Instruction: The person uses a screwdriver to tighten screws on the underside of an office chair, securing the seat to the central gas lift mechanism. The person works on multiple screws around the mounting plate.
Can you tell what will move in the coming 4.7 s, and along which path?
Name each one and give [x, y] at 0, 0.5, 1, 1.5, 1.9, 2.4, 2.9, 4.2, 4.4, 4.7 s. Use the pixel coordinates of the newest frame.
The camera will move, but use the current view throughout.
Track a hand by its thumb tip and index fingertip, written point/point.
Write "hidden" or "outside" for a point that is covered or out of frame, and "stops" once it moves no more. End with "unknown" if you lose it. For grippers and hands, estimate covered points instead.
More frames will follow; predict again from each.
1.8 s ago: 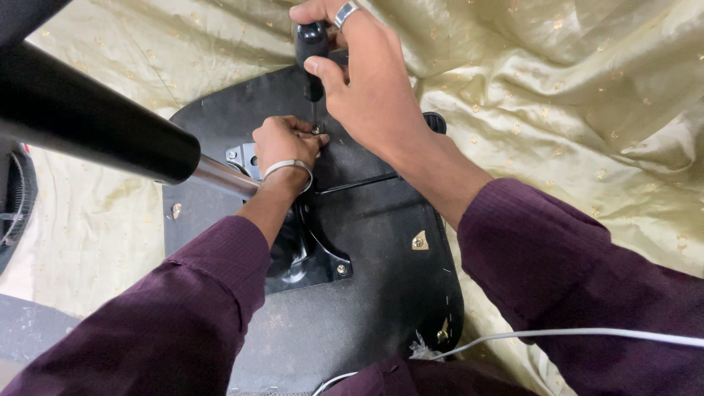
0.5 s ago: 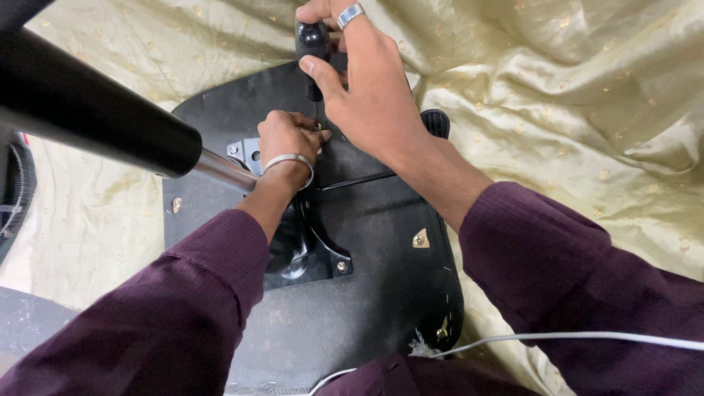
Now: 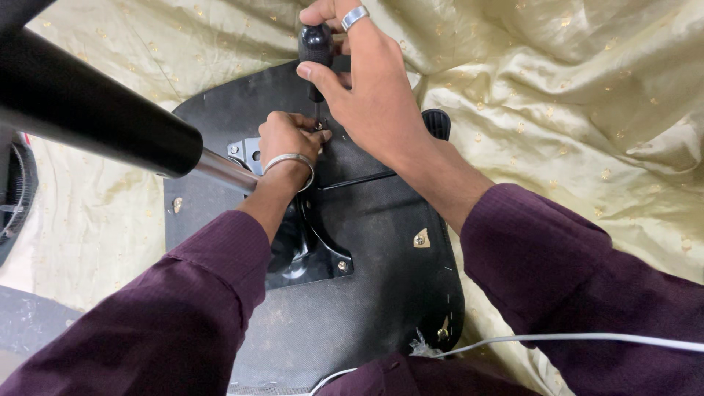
black-handled screwdriver: [316, 59] [319, 60] [325, 60] [328, 55] [331, 55] [338, 71] [345, 60] [321, 74] [313, 69] [306, 68]
right hand: [302, 69]/[306, 15] [304, 67]/[311, 22] [314, 65]/[323, 18] [320, 62]/[334, 10] [322, 63]/[334, 11] [334, 63]/[351, 8] [345, 65]/[363, 4] [314, 87]/[314, 35] [317, 84]/[300, 26] [303, 79]/[282, 36]

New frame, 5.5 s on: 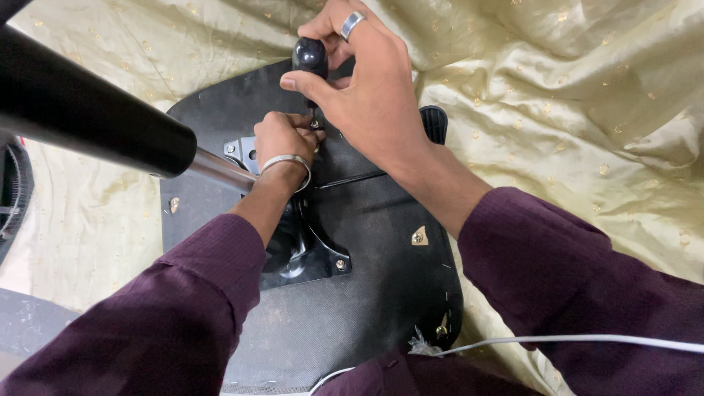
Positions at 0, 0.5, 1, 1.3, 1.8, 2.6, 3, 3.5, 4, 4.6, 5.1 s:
black-handled screwdriver: [310, 66] [303, 71] [305, 68] [314, 68] [302, 77] [302, 74] [303, 83] [318, 75] stops
left hand: [318, 135]/[310, 122] [318, 134]/[313, 122] [316, 136]/[313, 121] [319, 139]/[312, 124] [314, 133]/[308, 125] [321, 138]/[313, 125] [321, 138]/[315, 128] [320, 141]/[310, 130] [321, 141]/[311, 130] [320, 143]/[309, 133] [320, 143]/[310, 137]
right hand: [284, 81]/[305, 41] [293, 83]/[282, 41] [291, 79]/[290, 42] [297, 78]/[291, 34] [294, 91]/[282, 49] [286, 92]/[278, 46] [289, 98]/[274, 49] [310, 92]/[294, 37] stops

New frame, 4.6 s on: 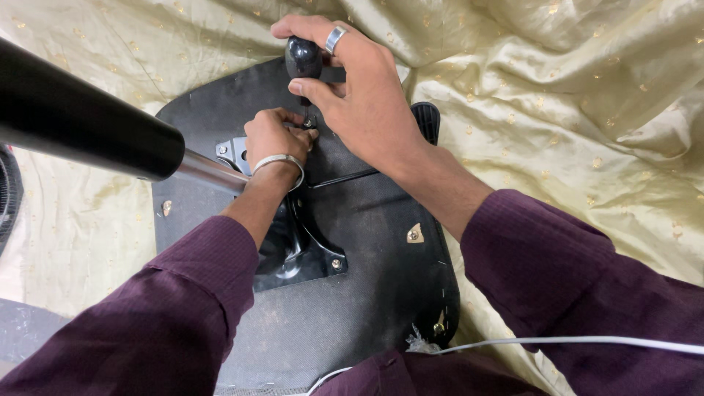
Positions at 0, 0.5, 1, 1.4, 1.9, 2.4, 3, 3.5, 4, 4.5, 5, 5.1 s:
black-handled screwdriver: [304, 68] [303, 68] [303, 68] [301, 69] [320, 58] [318, 63] [314, 63] [293, 67] [280, 73] [284, 62] [269, 61] [273, 55]
left hand: [314, 136]/[302, 125] [314, 135]/[303, 129] [314, 134]/[302, 130] [313, 134]/[302, 129] [311, 136]/[298, 129] [312, 137]/[299, 130] [312, 136]/[299, 128] [312, 133]/[301, 124] [315, 121]/[308, 122] stops
right hand: [295, 86]/[277, 30] [294, 86]/[276, 30] [293, 86]/[274, 30] [294, 88]/[273, 31] [313, 68]/[304, 10] [311, 74]/[303, 22] [304, 78]/[294, 20] [282, 83]/[262, 22] [278, 60]/[241, 19] [254, 83]/[274, 32] [269, 68]/[227, 18] [264, 66]/[232, 18]

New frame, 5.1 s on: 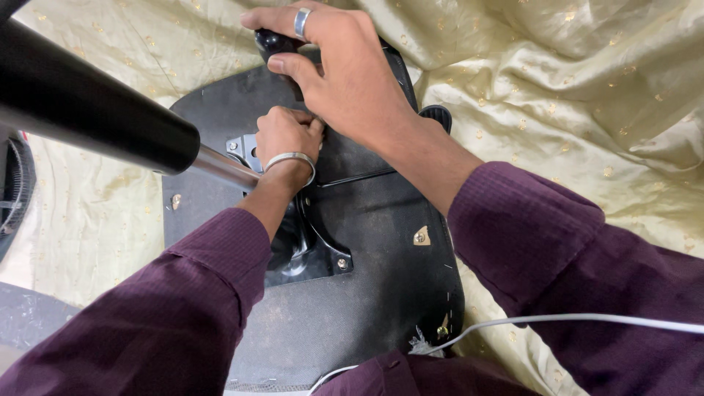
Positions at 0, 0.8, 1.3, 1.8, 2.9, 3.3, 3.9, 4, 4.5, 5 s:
black-handled screwdriver: [282, 51] [272, 53] [282, 49] [289, 53] [291, 71] [290, 70] [280, 73] [271, 66] [283, 61] [282, 57]
left hand: [323, 120]/[317, 122] [317, 120]/[313, 121] [316, 126]/[313, 120] [320, 135]/[307, 121] [311, 92]/[301, 95] [308, 95]/[284, 102] [300, 91]/[289, 95] [296, 95]/[286, 89] [292, 91]/[286, 80] [299, 89]/[290, 83]
right hand: [273, 61]/[245, 14] [276, 57]/[236, 8] [260, 70]/[273, 15] [273, 49]/outside [279, 53]/[248, 11] [271, 48]/[272, 4] [268, 70]/[244, 29] [266, 74]/[234, 26] [260, 68]/[227, 24] [258, 62]/[250, 23]

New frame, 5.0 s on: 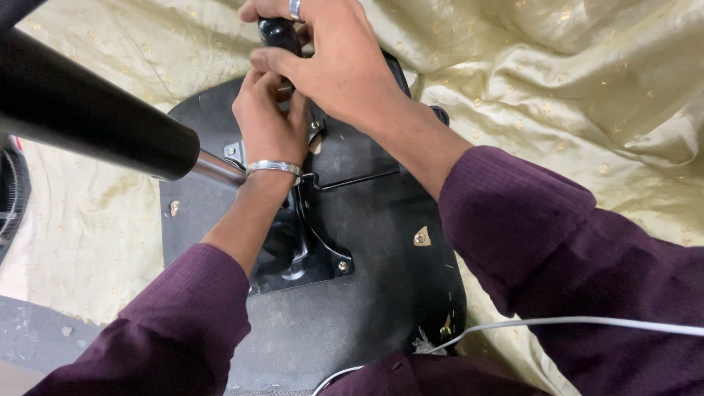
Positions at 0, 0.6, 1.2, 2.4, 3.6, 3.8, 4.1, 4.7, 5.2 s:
black-handled screwdriver: [286, 51] [288, 53] [294, 51] [316, 52] [287, 55] [282, 62] [290, 52] [278, 53] [274, 50]
left hand: [302, 84]/[293, 78] [312, 92]/[298, 87] [310, 89]/[292, 61] [328, 150]/[314, 132] [327, 150]/[314, 133] [329, 148]/[313, 132] [331, 150]/[314, 131] stops
right hand: [262, 54]/[256, 15] [263, 59]/[266, 14] [276, 57]/[269, 15] [297, 52]/[319, 34] [279, 61]/[275, 23] [273, 66]/[241, 29] [267, 70]/[270, 22] [270, 43]/[232, 6] [262, 55]/[229, 7]

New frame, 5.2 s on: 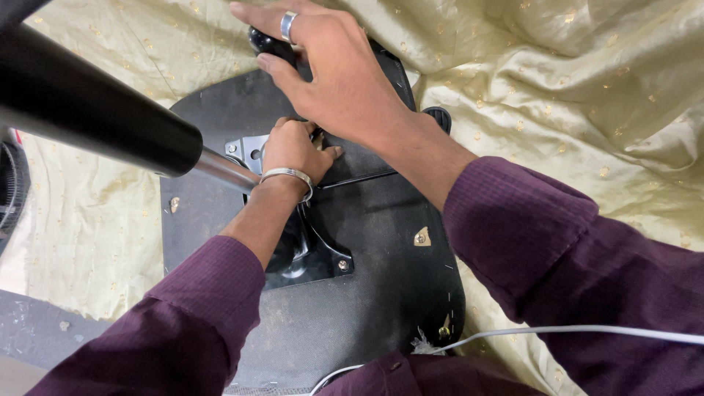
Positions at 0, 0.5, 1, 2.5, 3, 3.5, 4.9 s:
black-handled screwdriver: [279, 52] [281, 47] [274, 55] [273, 53] [278, 57] [269, 57] [291, 63]
right hand: [267, 57]/[234, 9] [268, 48]/[241, 11] [257, 69]/[242, 31] [261, 59]/[238, 23] [262, 61]/[247, 16] [250, 65]/[234, 33] [262, 76]/[287, 25]

